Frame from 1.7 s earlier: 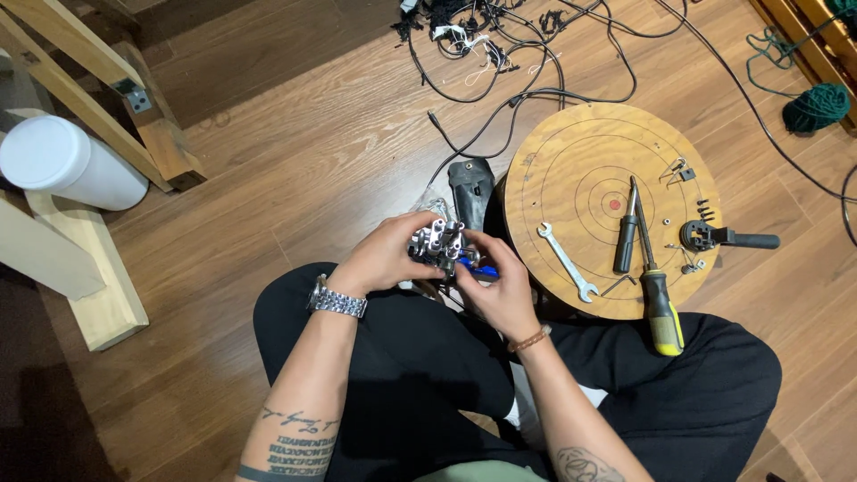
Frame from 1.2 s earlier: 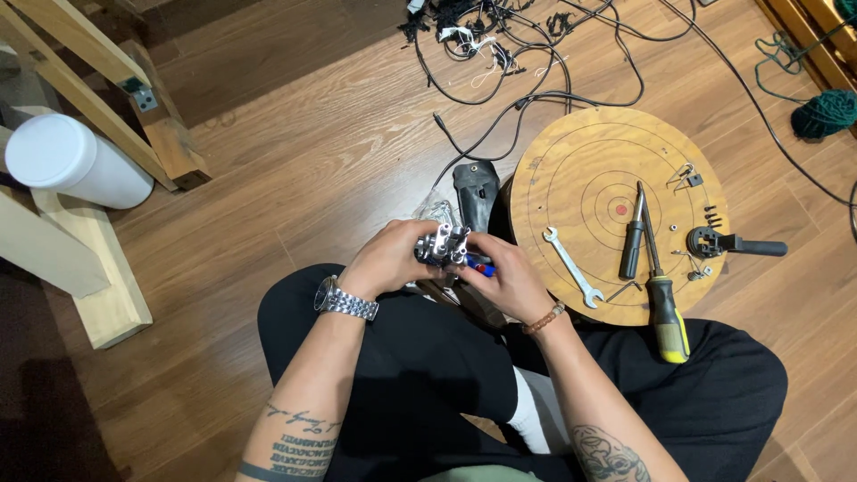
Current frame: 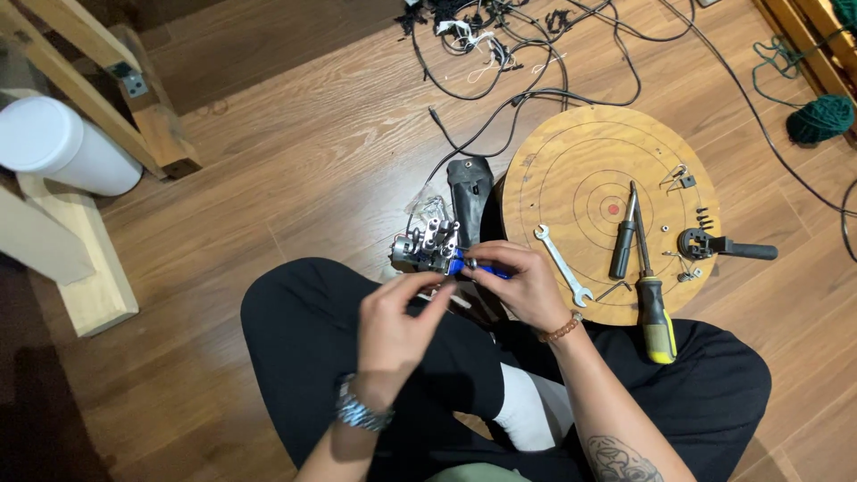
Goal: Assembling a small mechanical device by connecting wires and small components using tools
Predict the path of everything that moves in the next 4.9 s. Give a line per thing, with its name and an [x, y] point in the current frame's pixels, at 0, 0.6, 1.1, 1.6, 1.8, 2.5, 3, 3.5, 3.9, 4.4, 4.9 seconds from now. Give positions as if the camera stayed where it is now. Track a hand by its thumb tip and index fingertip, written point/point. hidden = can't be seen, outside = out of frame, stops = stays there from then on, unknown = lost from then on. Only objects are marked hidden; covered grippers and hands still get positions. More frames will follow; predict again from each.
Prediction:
left hand: [451, 288]/[445, 277] [473, 272]/[470, 265] [476, 272]/[471, 271] [476, 273]/[472, 267] [475, 274]/[473, 272] [474, 273]/[471, 268] [473, 273]/[471, 271] [474, 271]/[473, 269] [464, 275]/[447, 278] [451, 278]/[438, 211] [442, 268]/[448, 234]

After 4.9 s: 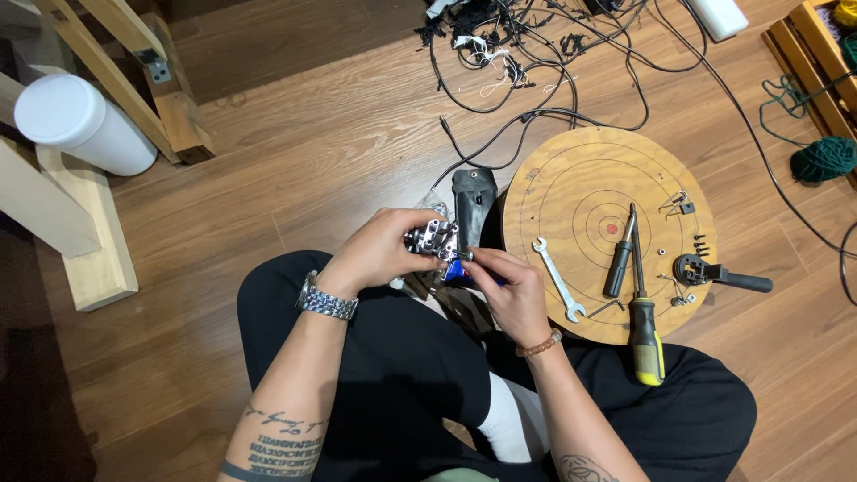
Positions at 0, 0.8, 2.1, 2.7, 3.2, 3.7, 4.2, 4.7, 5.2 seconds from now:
left hand: [441, 267]/[450, 235] [436, 265]/[443, 233] [436, 264]/[447, 230] [437, 266]/[447, 232] [437, 268]/[449, 230] [425, 269]/[435, 218] [407, 248]/[418, 225] [391, 237]/[399, 224] [385, 231]/[392, 225]
right hand: [465, 263]/[465, 251] [460, 267]/[461, 248] [453, 259]/[451, 242] [452, 260]/[450, 243] [452, 259]/[454, 241] [454, 264]/[456, 236] [444, 271]/[459, 232] [453, 265]/[459, 243] [437, 268]/[448, 240]

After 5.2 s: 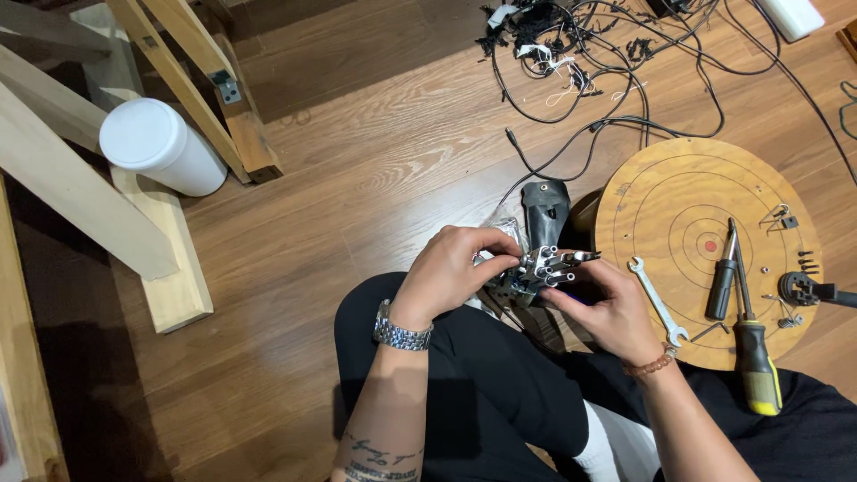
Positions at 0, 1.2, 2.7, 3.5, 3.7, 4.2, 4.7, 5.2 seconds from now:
left hand: [513, 262]/[518, 255] [521, 278]/[530, 257] [490, 247]/[511, 230] [546, 303]/[558, 243] [543, 301]/[555, 251] [545, 297]/[556, 256] stops
right hand: [548, 295]/[561, 265] [551, 295]/[560, 256] [574, 292]/[581, 265] [560, 289]/[565, 268] [560, 289]/[564, 268] [566, 290]/[569, 267] stops

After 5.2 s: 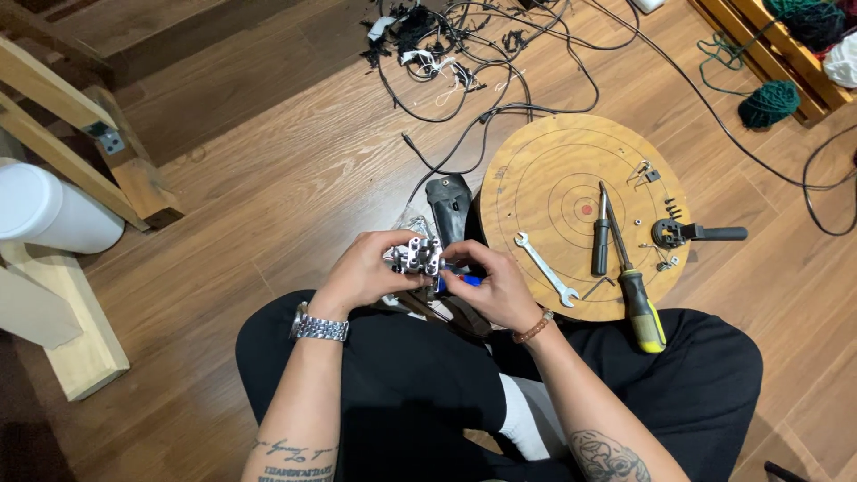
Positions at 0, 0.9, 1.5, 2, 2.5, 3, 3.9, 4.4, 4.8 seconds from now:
left hand: [422, 287]/[431, 246] [427, 284]/[435, 245] [427, 289]/[434, 247] [392, 271]/[395, 239] [380, 268]/[386, 248] [374, 262]/[384, 248] [374, 270]/[380, 246] [373, 269]/[379, 252] [373, 269]/[380, 254]

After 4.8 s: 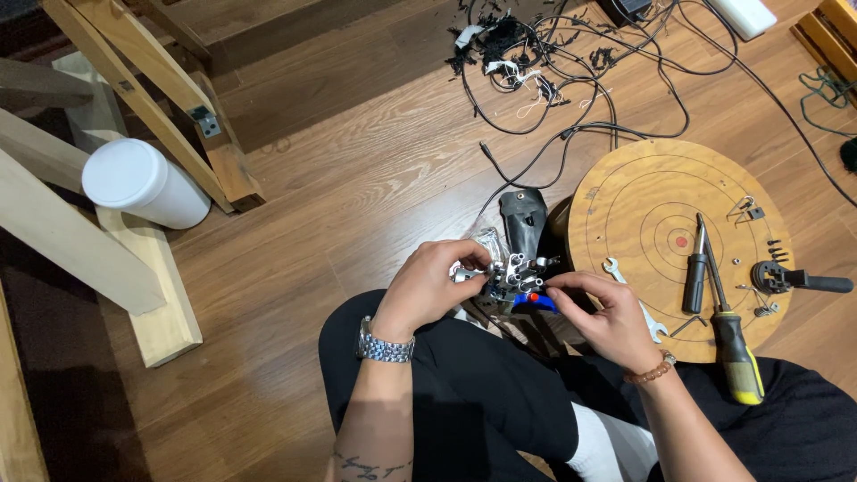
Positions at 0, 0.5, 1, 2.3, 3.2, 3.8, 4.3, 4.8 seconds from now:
left hand: [482, 281]/[489, 267] [484, 281]/[491, 267] [483, 280]/[492, 267] [486, 279]/[496, 264] [486, 279]/[496, 264] [487, 281]/[497, 266] [494, 283]/[501, 267] [496, 281]/[506, 266]

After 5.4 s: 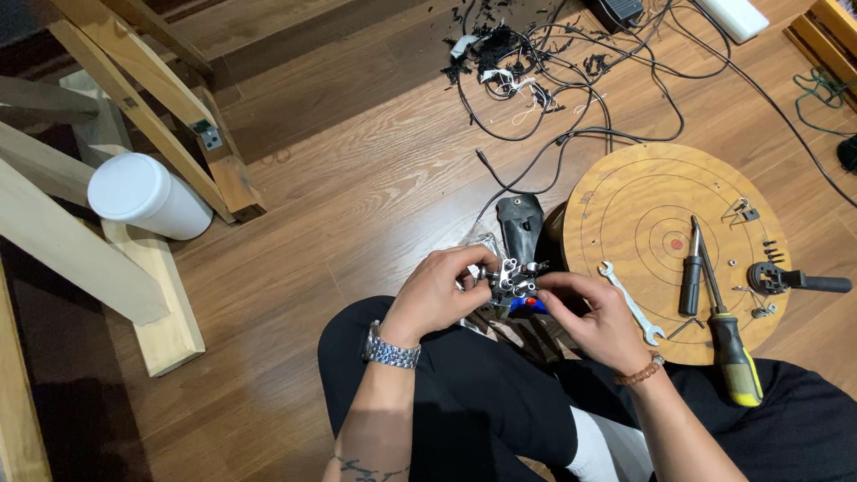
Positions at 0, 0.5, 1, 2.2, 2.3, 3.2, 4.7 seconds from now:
left hand: [485, 287]/[496, 275] [503, 307]/[507, 258] [501, 296]/[507, 260] [507, 296]/[511, 253] [507, 294]/[512, 254] [514, 297]/[518, 254] [516, 295]/[521, 248]
right hand: [544, 291]/[535, 275] [515, 303]/[520, 278] [508, 301]/[518, 281] [521, 307]/[524, 277] [521, 306]/[526, 272] [518, 306]/[529, 290] [518, 306]/[524, 276]

